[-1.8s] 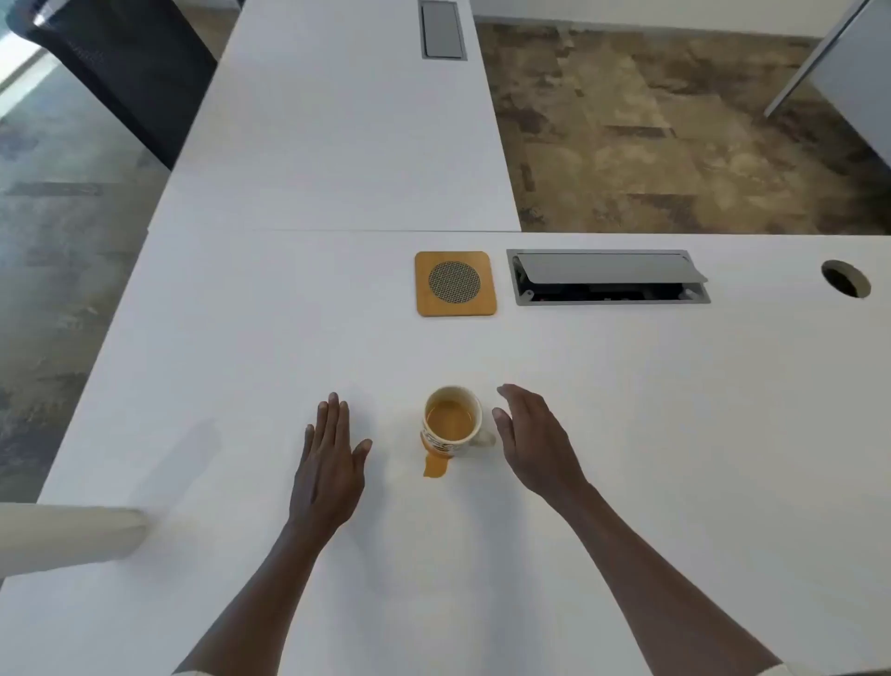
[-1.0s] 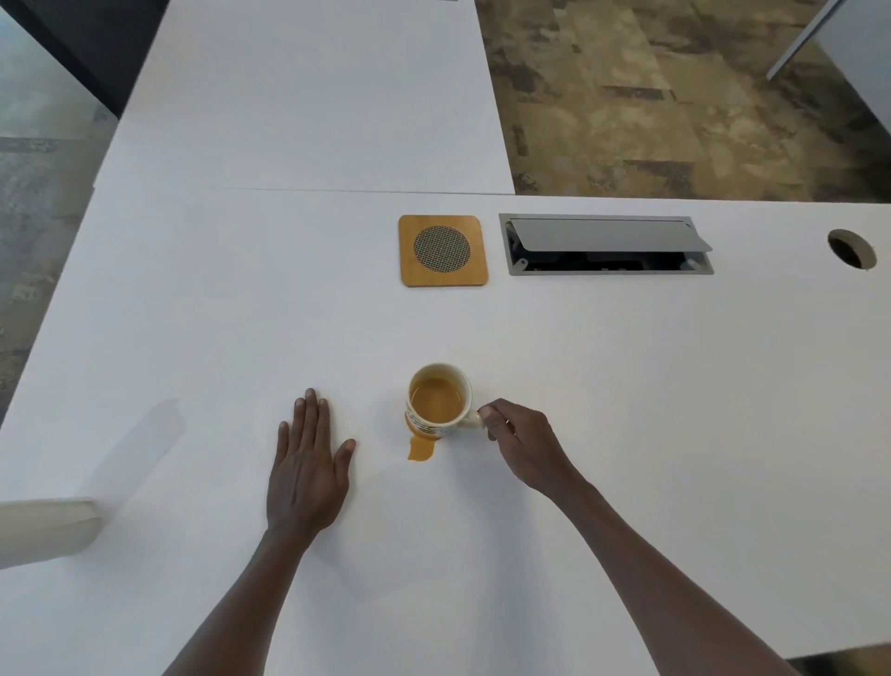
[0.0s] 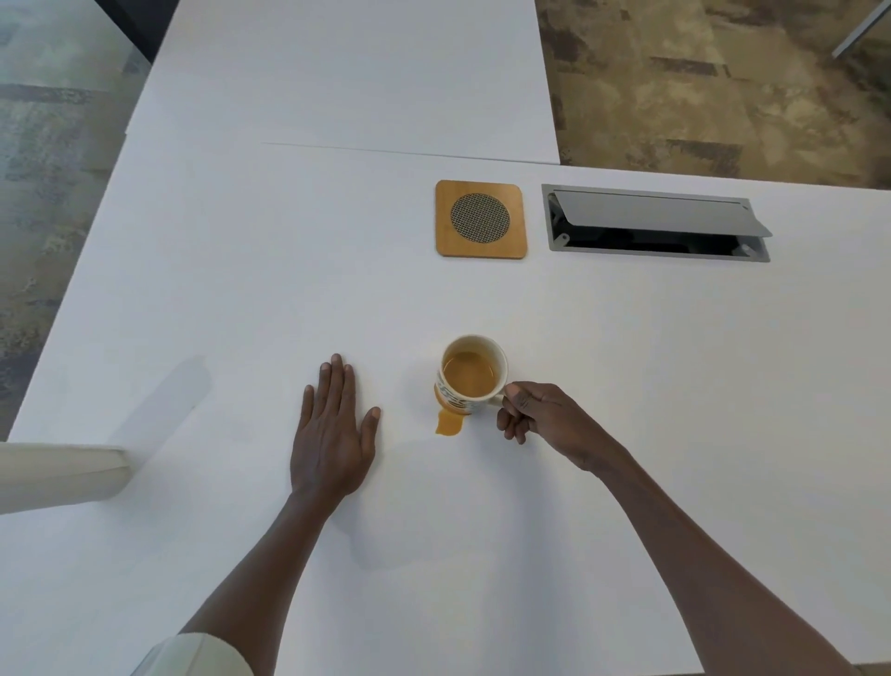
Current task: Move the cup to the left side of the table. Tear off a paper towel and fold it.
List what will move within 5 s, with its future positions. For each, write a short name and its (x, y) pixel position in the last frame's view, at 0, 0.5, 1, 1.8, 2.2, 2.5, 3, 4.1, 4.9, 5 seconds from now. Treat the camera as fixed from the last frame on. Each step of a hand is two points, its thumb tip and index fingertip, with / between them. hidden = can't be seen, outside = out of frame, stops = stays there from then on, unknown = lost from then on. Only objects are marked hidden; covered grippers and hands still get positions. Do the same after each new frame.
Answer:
patterned cream mug: (471, 374) (436, 333) (332, 268) (269, 278) (268, 279) (260, 288) stops
white paper towel sheet: (56, 475) (56, 475) (56, 475) (56, 475) (56, 475) (56, 475) (56, 475) (56, 475) (39, 465) (40, 466)
cardboard paper towel tube: (56, 475) (56, 475) (56, 475) (56, 475) (56, 475) (56, 475) (56, 475) outside (30, 458) (34, 457)
left hand: (370, 410)/(341, 370) (369, 410)/(342, 371) (369, 410)/(343, 368) (370, 410)/(344, 368) (372, 409)/(343, 367) (372, 408)/(344, 366) (340, 399)/(315, 370) outside outside outside
right hand: (509, 387)/(515, 418) (482, 341)/(490, 373) (376, 277)/(385, 309) (309, 280)/(317, 307) (308, 280)/(316, 311) (321, 278)/(324, 302) (339, 296)/(332, 323) (0, 500)/(6, 384) outside outside

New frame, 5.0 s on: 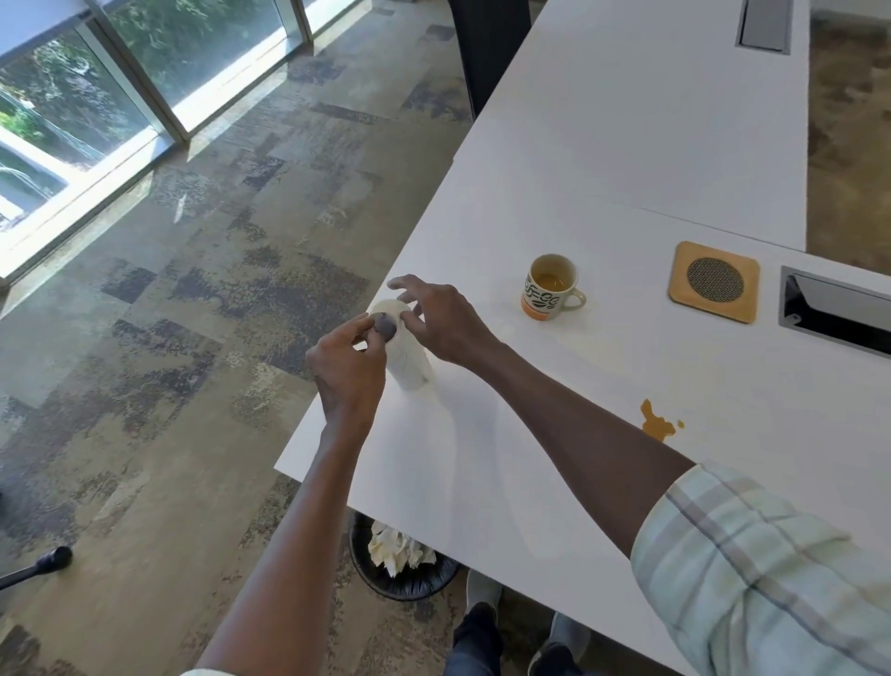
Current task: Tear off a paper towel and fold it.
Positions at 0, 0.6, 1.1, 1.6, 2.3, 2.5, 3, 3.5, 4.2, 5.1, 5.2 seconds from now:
white paper towel sheet: (406, 351) (410, 351) (438, 342) (460, 352) (477, 349) (489, 338) (531, 300) (544, 259) (606, 265) (748, 276) (750, 277)
cardboard paper towel tube: (400, 346) (406, 347) (415, 355) (435, 353) (432, 363) (434, 361) (444, 352) (456, 353) (453, 338) stops
left hand: (375, 327)/(381, 315) (380, 330)/(395, 317) (388, 329)/(400, 318) (414, 325)/(426, 328) (389, 352)/(410, 349) (393, 348)/(410, 352) (422, 325)/(437, 332) (442, 316)/(437, 330) (473, 265)/(469, 292) (712, 236)/(706, 291) (737, 227)/(749, 269)
right hand: (408, 314)/(395, 285) (416, 303)/(411, 294) (470, 300)/(463, 304) (507, 326)/(461, 315) (531, 317)/(537, 330) (552, 313)/(552, 315) (598, 286)/(593, 248) (633, 232)/(624, 205) (690, 223)/(679, 194) outside outside/(876, 281)

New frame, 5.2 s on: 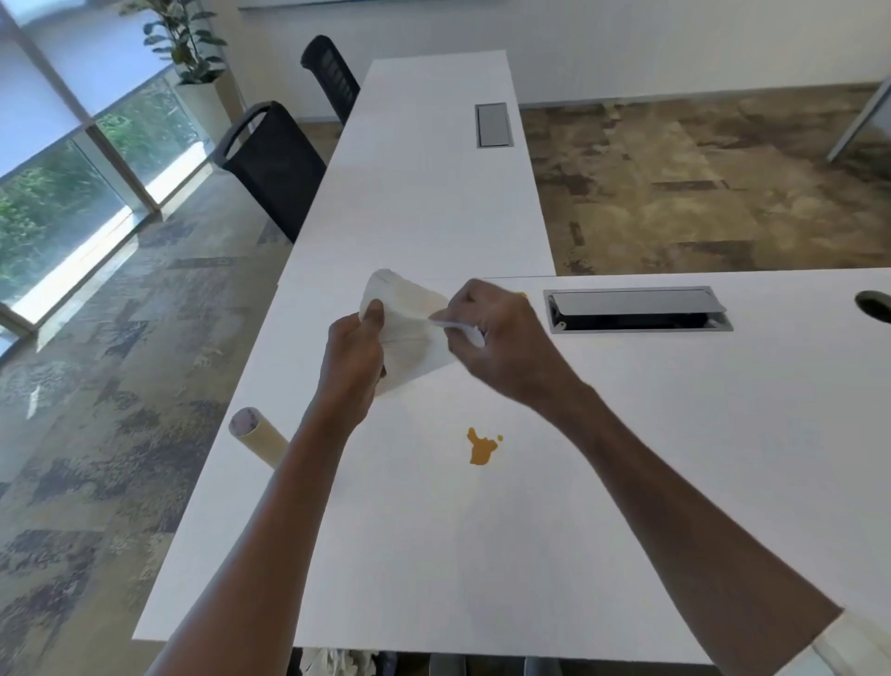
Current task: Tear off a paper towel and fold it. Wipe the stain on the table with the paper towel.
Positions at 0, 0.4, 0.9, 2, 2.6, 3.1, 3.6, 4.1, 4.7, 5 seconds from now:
white paper towel sheet: (411, 328) (481, 315) (491, 340) (478, 424) (468, 434) (469, 440) stops
left hand: (375, 303)/(399, 324) (369, 269)/(438, 294) (447, 315)/(463, 320) (431, 417)/(413, 404) (430, 449)/(426, 419) (437, 456)/(424, 430) (420, 466)/(390, 439) stops
right hand: (454, 331)/(432, 316) (449, 388)/(429, 356) (540, 302)/(587, 277) (524, 413)/(524, 384) (513, 439)/(515, 396) (466, 464)/(464, 428) (454, 472)/(450, 437) (459, 455)/(476, 417) (453, 454)/(464, 426) (455, 455)/(462, 439)

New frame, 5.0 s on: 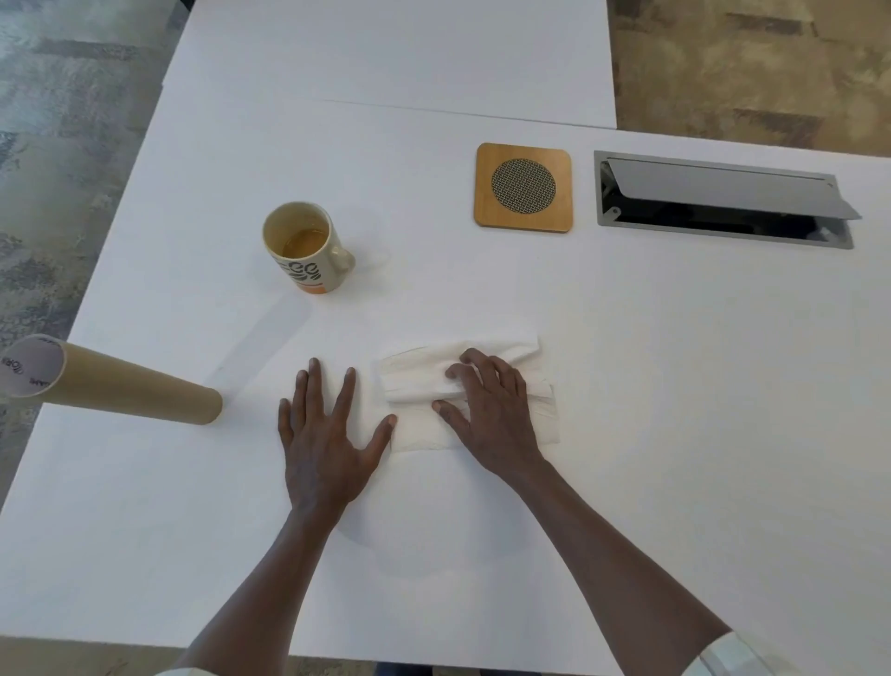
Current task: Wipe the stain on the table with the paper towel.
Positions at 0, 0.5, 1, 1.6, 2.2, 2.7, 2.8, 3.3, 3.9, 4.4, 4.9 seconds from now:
white paper towel sheet: (464, 390) (465, 391) (476, 389) (476, 377) (480, 391) (446, 362) (441, 382) (495, 335) (519, 389) (419, 362) (527, 370)
left hand: (386, 415)/(343, 370) (388, 419)/(344, 370) (385, 417)/(343, 369) (387, 417)/(344, 370) (373, 414)/(346, 373) (364, 415)/(345, 375) (362, 415)/(344, 374) (355, 414)/(332, 372) (352, 414)/(325, 374) (343, 414)/(325, 376) (342, 416)/(327, 377)
right hand: (440, 402)/(452, 377) (475, 398)/(454, 399) (443, 401)/(459, 384) (464, 389)/(456, 366) (451, 417)/(443, 379) (418, 385)/(408, 345) (420, 408)/(408, 371) (468, 350)/(469, 315) (502, 420)/(490, 375) (405, 390)/(389, 346) (515, 402)/(500, 357)

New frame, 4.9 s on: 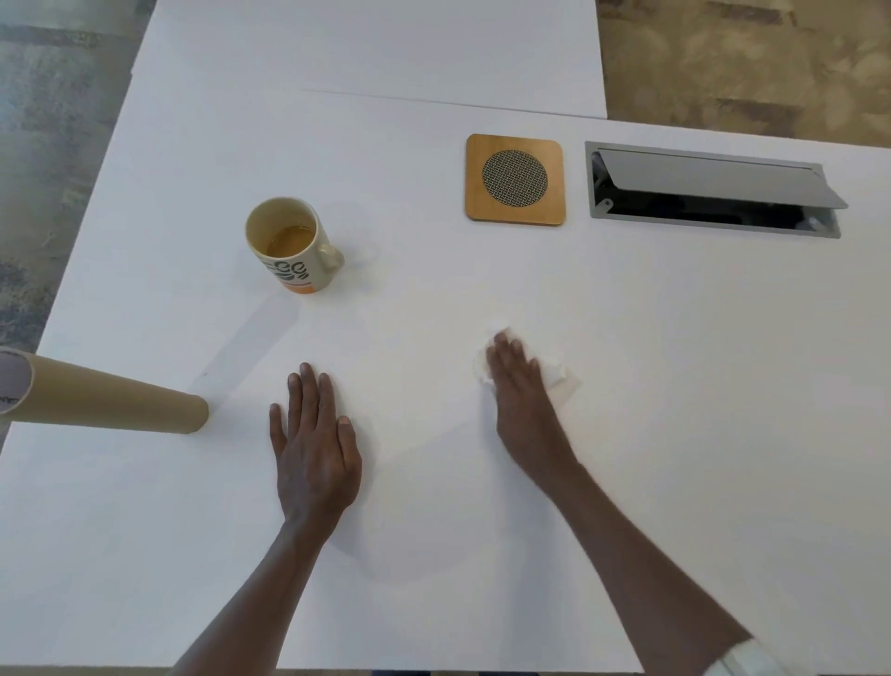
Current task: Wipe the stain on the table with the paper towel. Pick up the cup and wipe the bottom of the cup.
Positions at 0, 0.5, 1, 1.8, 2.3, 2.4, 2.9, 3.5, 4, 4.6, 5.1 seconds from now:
patterned cream mug: (291, 245) (291, 245) (291, 245) (291, 245) (291, 245) (291, 245) (285, 241) (289, 239) (268, 212) (165, 141) (154, 152)
white paper towel sheet: (523, 367) (387, 350) (484, 451) (411, 372) (470, 425) (478, 417) (486, 409) (483, 411) (479, 409) (356, 254) (312, 262)
left hand: (334, 420)/(317, 379) (336, 415)/(304, 378) (331, 417)/(304, 378) (332, 416)/(309, 378) (340, 314)/(313, 303) (338, 285)/(318, 280) (339, 244)/(353, 250) (341, 248)/(343, 251) (290, 252)/(300, 259) (181, 182)/(202, 203) (168, 188)/(197, 211)
right hand: (512, 400)/(495, 354) (378, 377)/(347, 342) (489, 495)/(446, 450) (400, 400)/(365, 362) (480, 457)/(428, 422) (488, 449)/(438, 411) (485, 445)/(447, 409) (484, 459)/(470, 420) (500, 452)/(474, 417) (353, 269)/(357, 248) (283, 286)/(265, 272)

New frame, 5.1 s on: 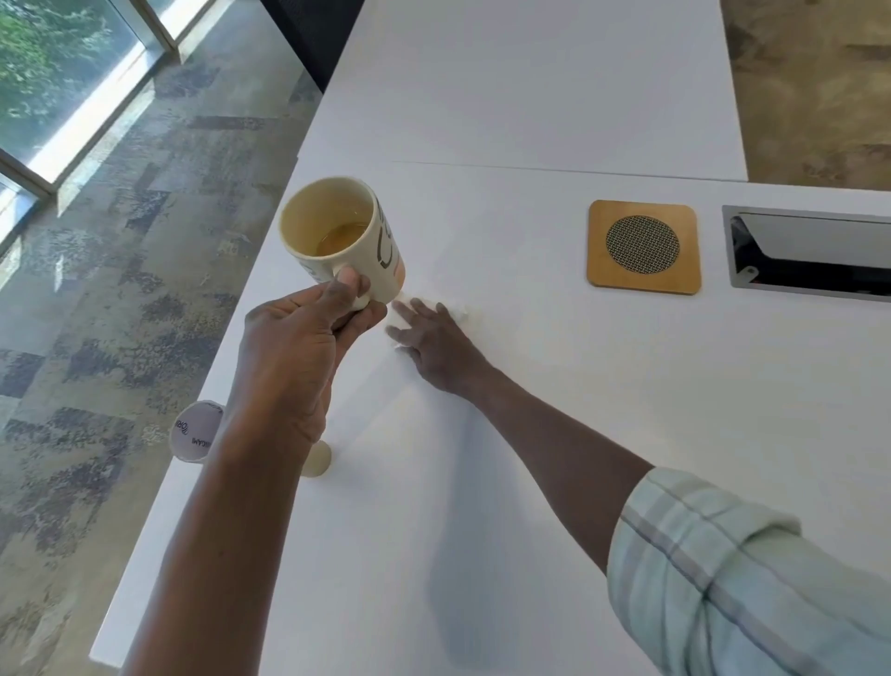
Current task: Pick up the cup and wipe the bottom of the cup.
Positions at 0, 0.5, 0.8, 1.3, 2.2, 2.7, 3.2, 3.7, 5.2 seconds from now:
patterned cream mug: (343, 240) (345, 233) (351, 233) (349, 229) (329, 237) (337, 244) (324, 254) (364, 256) (637, 326)
white paper towel sheet: (434, 322) (446, 313) (411, 350) (428, 306) (402, 318) (419, 404) (425, 307) (423, 447) (626, 335)
left hand: (355, 274)/(371, 291) (354, 268)/(366, 284) (361, 267)/(373, 283) (357, 265)/(373, 278) (337, 278)/(353, 293) (342, 285)/(357, 298) (328, 297)/(345, 307) (370, 305)/(383, 316) (657, 403)/(691, 449)
right hand: (406, 344)/(391, 329) (452, 331)/(420, 306) (401, 375)/(370, 351) (425, 324)/(399, 301) (399, 333)/(372, 313) (461, 426)/(402, 405) (422, 332)/(398, 309) (428, 472)/(396, 459) (559, 368)/(565, 310)

